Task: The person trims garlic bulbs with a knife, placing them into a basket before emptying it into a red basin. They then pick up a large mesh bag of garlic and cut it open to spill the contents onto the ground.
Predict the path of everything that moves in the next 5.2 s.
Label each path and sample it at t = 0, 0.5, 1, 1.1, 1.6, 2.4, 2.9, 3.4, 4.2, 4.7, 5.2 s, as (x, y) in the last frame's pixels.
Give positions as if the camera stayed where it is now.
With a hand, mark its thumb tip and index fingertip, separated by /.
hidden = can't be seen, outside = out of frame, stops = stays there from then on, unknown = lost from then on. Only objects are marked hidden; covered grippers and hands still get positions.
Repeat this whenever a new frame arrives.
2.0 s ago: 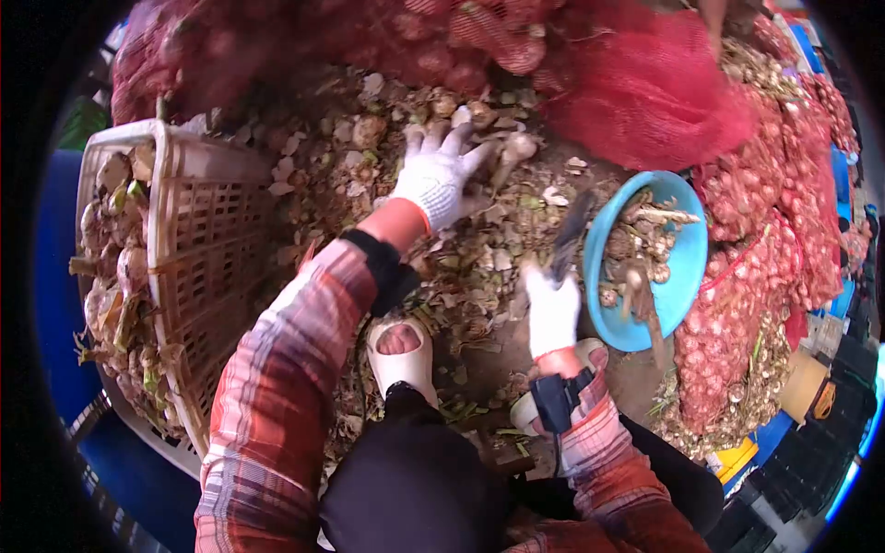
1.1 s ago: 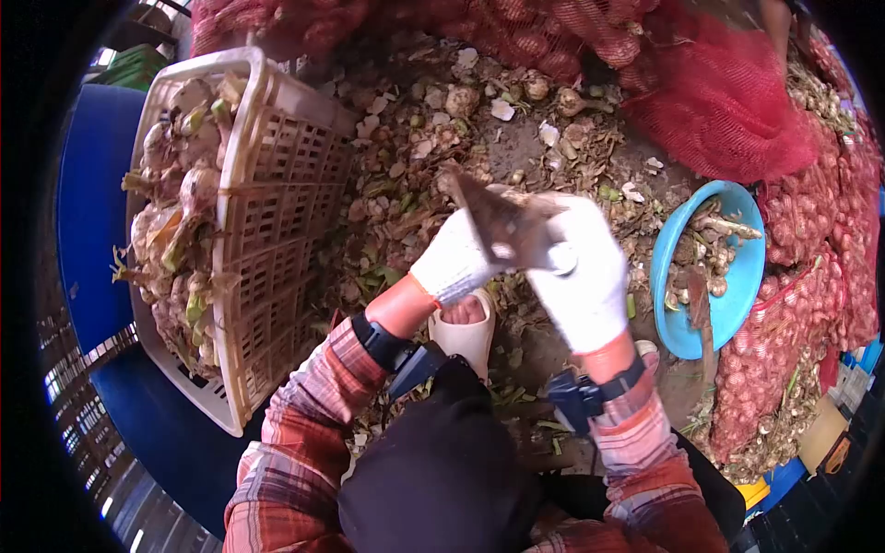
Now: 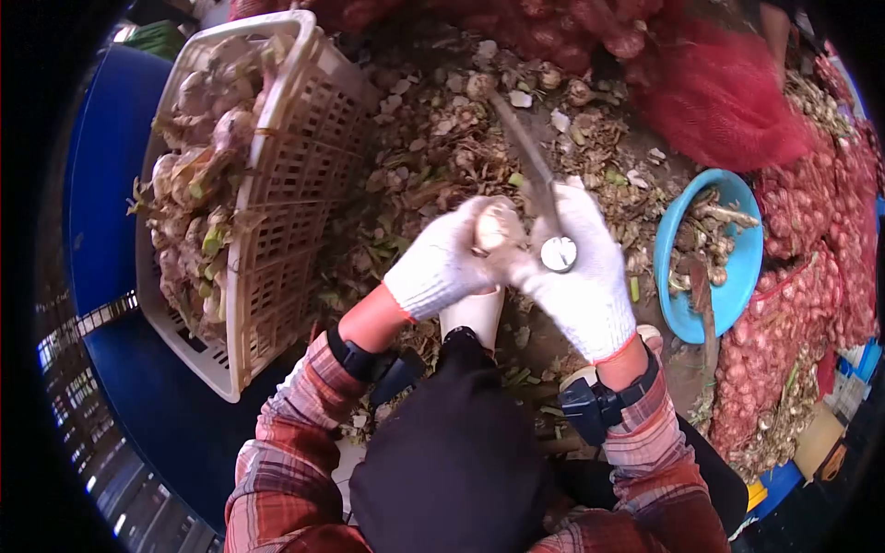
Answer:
cleaver knife with blue collar: (534, 169) (508, 197) (572, 218) (565, 198) (600, 197) (517, 213) (501, 244) (459, 248) (557, 176) (582, 224) (578, 106)
garlic bulb with stalk: (498, 227) (457, 186) (227, 99) (223, 104) (207, 124) (207, 124) (207, 124) (207, 124) (207, 124) hidden hidden
garlic bulb with green stalk: (480, 86) (480, 86) (480, 86) (480, 86) (485, 116) (494, 185) (501, 204) (478, 200) (463, 179) (258, 96) (269, 58)
left hand: (513, 264)/(500, 200) (463, 216)/(461, 181) (235, 123)/(203, 62) (289, 111)/(262, 36) (476, 97)/(483, 56) (525, 232)/(497, 173) (519, 268)/(486, 178) (503, 254)/(475, 180) (481, 205)/(480, 185) (273, 101)/(262, 60) (533, 209)/(542, 182)
right hand: (519, 252)/(544, 236) (522, 239)/(543, 234) (557, 242)/(574, 238) (558, 242)/(576, 238) (587, 239)/(606, 248) (562, 236)/(577, 227) (561, 264)/(566, 238) (533, 260)/(542, 238) (548, 214)/(569, 216) (568, 235)/(586, 236) (585, 114)/(597, 105)

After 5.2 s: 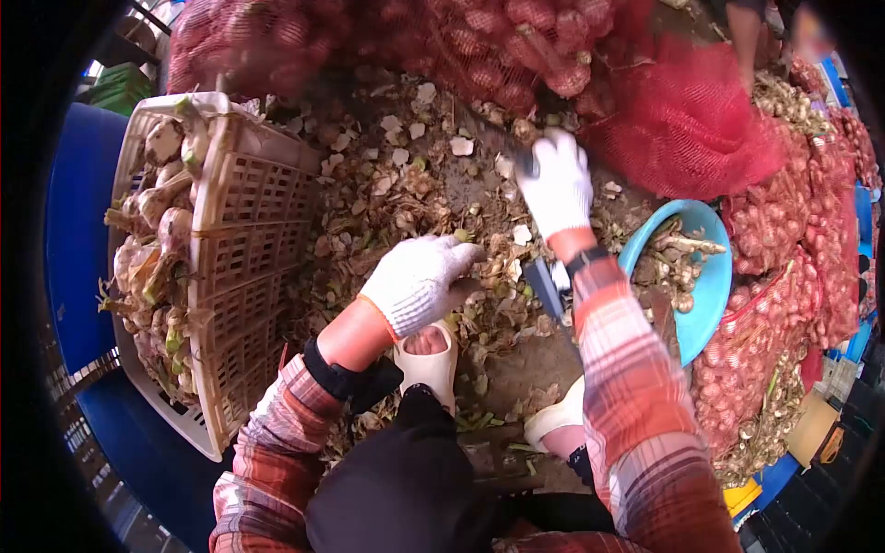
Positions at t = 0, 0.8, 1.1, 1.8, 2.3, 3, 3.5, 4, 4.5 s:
cleaver knife with blue collar: (517, 155) (429, 265) (402, 296) (517, 202) (404, 243) (514, 144) (510, 151) (385, 294) (395, 316)
garlic bulb with long stalk: (527, 133) (430, 232) (416, 252) (446, 281) (398, 260) (285, 231) hidden hidden hidden
garlic bulb with stalk: (492, 121) (492, 121) (492, 121) (492, 121) (492, 121) (492, 121) (448, 166) (397, 245) (407, 265)
left hand: (466, 282)/(475, 252) (453, 285)/(432, 216) (434, 314)/(414, 238) (408, 341)/(390, 254) (402, 288)/(403, 258) (317, 217)/(318, 184) (431, 220)/(422, 196) (411, 290)/(394, 230) (426, 313)/(400, 242)
right hand: (525, 163)/(538, 152) (476, 283)/(488, 258) (463, 314)/(464, 283) (443, 293)/(445, 277) (457, 283)/(470, 274) (527, 158)/(528, 140) (480, 209)/(490, 208) (462, 303)/(452, 272) (473, 331)/(461, 301)

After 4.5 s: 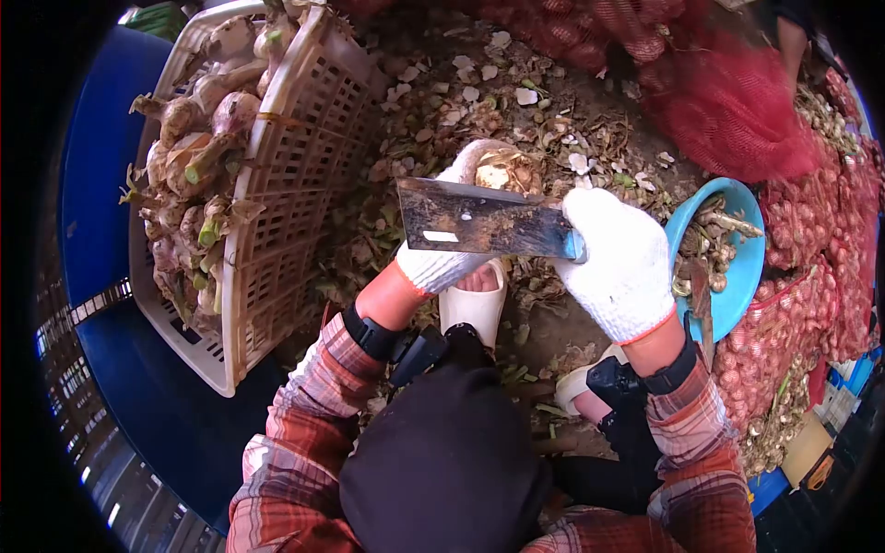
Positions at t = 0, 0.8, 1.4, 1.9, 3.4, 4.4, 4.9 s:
cleaver knife with blue collar: (487, 221) (626, 129) (489, 197) (601, 159) (722, 287) stops
garlic bulb with stalk: (505, 171) (504, 199) (479, 165) (131, 211) hidden hidden hidden
pile of garlic peels and trimmings: (463, 124) (463, 124) (463, 124) (463, 124) (463, 124) (457, 170) (461, 180)
left hand: (517, 223)/(498, 149) (519, 238)/(505, 168) (495, 200)/(497, 178) (161, 242)/(107, 198) (445, 322)/(466, 284) (444, 255)/(452, 225) (433, 194)/(425, 161)
right hand: (564, 246)/(564, 208) (537, 224)/(558, 202) (551, 226)/(562, 199) (638, 241)/(665, 234) (728, 321)/(734, 311) (627, 152)/(633, 148) (542, 209)/(558, 181)

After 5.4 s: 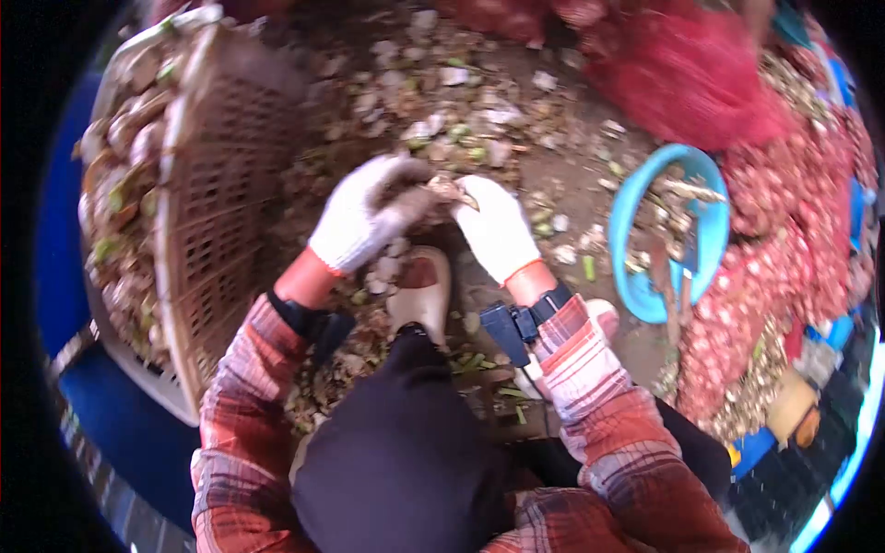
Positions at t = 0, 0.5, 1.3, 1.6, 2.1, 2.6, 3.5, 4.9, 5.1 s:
pile of garlic peels and trimmings: (401, 138) (418, 136) (308, 219) (333, 187) (344, 208) (343, 288) (327, 324) (346, 318) (344, 332)
small garlic scrap: (451, 191) (634, 201) hidden hidden hidden hidden hidden hidden hidden
left hand: (423, 195)/(423, 175) (481, 217)/(501, 173) (353, 327)/(360, 289) (355, 314)/(351, 258) (359, 117)/(347, 79) (358, 265)/(358, 227) (322, 238)/(302, 193) (337, 251)/(315, 197) (332, 299)/(307, 250)
right hand: (456, 207)/(459, 186) (667, 213)/(635, 198) (367, 157)/(365, 117) (430, 50)/(450, 23) (393, 186)/(389, 166) (375, 222)/(370, 202) (425, 223)/(429, 203) (760, 331)/(761, 300) (771, 388)/(775, 362)

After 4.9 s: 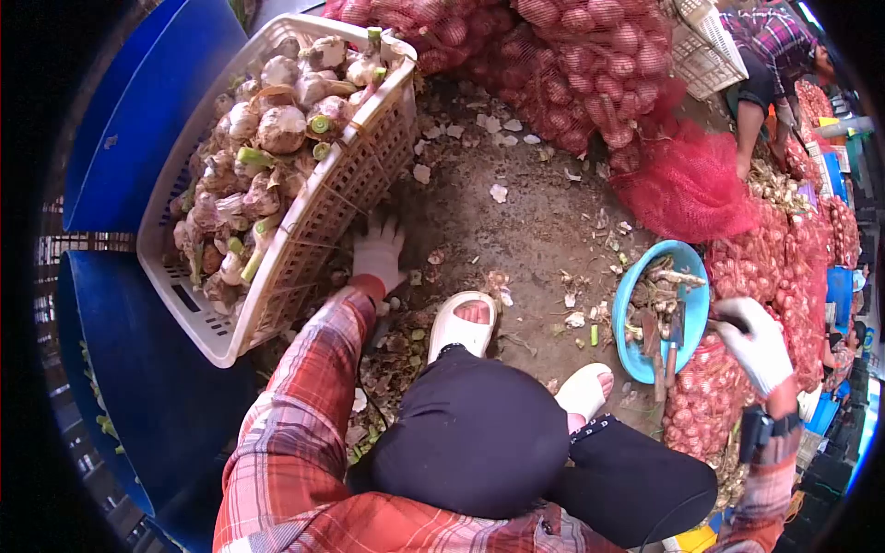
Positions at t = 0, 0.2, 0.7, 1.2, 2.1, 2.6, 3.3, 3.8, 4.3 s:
white plastic basket of garlic: (283, 180) (283, 180) (283, 180) (268, 169) (285, 159) (291, 199) (319, 191) (326, 189) (325, 206)
pile of garlic peels and trimmings: (394, 332) (388, 342) (273, 427) stops
left hand: (405, 274)/(401, 226) (389, 312)/(381, 265) (330, 392)/(324, 374) (231, 312)/(223, 317) (193, 351)/(196, 345) (203, 330)/(206, 334) (192, 321)/(195, 332) (169, 292)/(179, 299) (206, 362)/(233, 377)
right hand: (722, 329)/(720, 311) (740, 373)/(739, 355) (734, 442)/(736, 433) (753, 329)/(753, 284) (396, 36)/(394, 36) (357, 36)/(370, 37) (393, 47)/(409, 51) (361, 36)/(370, 52) (327, 50)/(337, 49)

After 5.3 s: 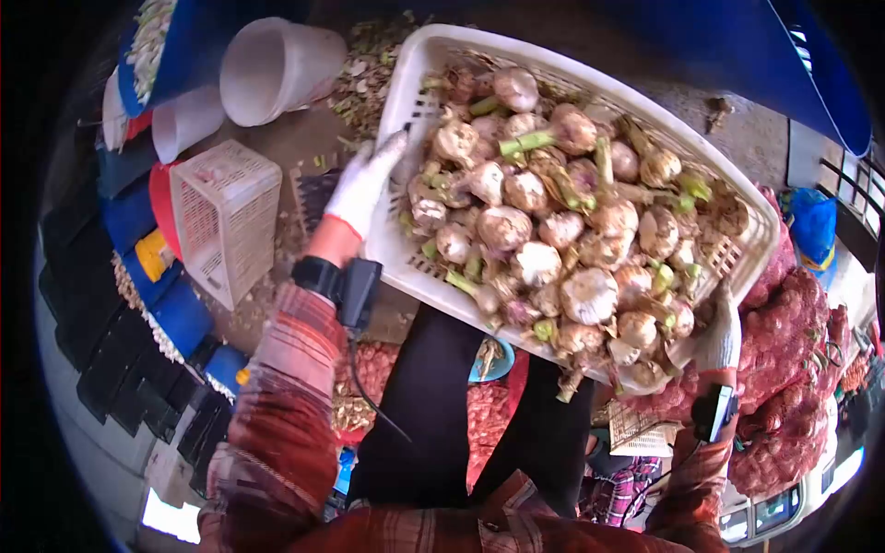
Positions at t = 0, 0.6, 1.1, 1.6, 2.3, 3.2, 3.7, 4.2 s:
white plastic basket of garlic: (560, 214) (533, 196) (512, 216) (466, 281) (242, 335) (196, 334) (182, 334) (161, 360)
left hand: (402, 141)/(404, 139) (358, 188)/(382, 197) (362, 299)/(383, 287) (366, 358)/(385, 341) (243, 411)/(257, 393) (217, 406)/(225, 396) (188, 362)/(201, 353) (141, 369)/(154, 356)
right hand: (727, 284)/(717, 297) (732, 230)/(727, 245) (734, 152)/(738, 178) (713, 126)/(722, 160) (265, 195)/(276, 171) (176, 214)/(196, 214) (150, 291)/(171, 314) (173, 402)/(197, 421)

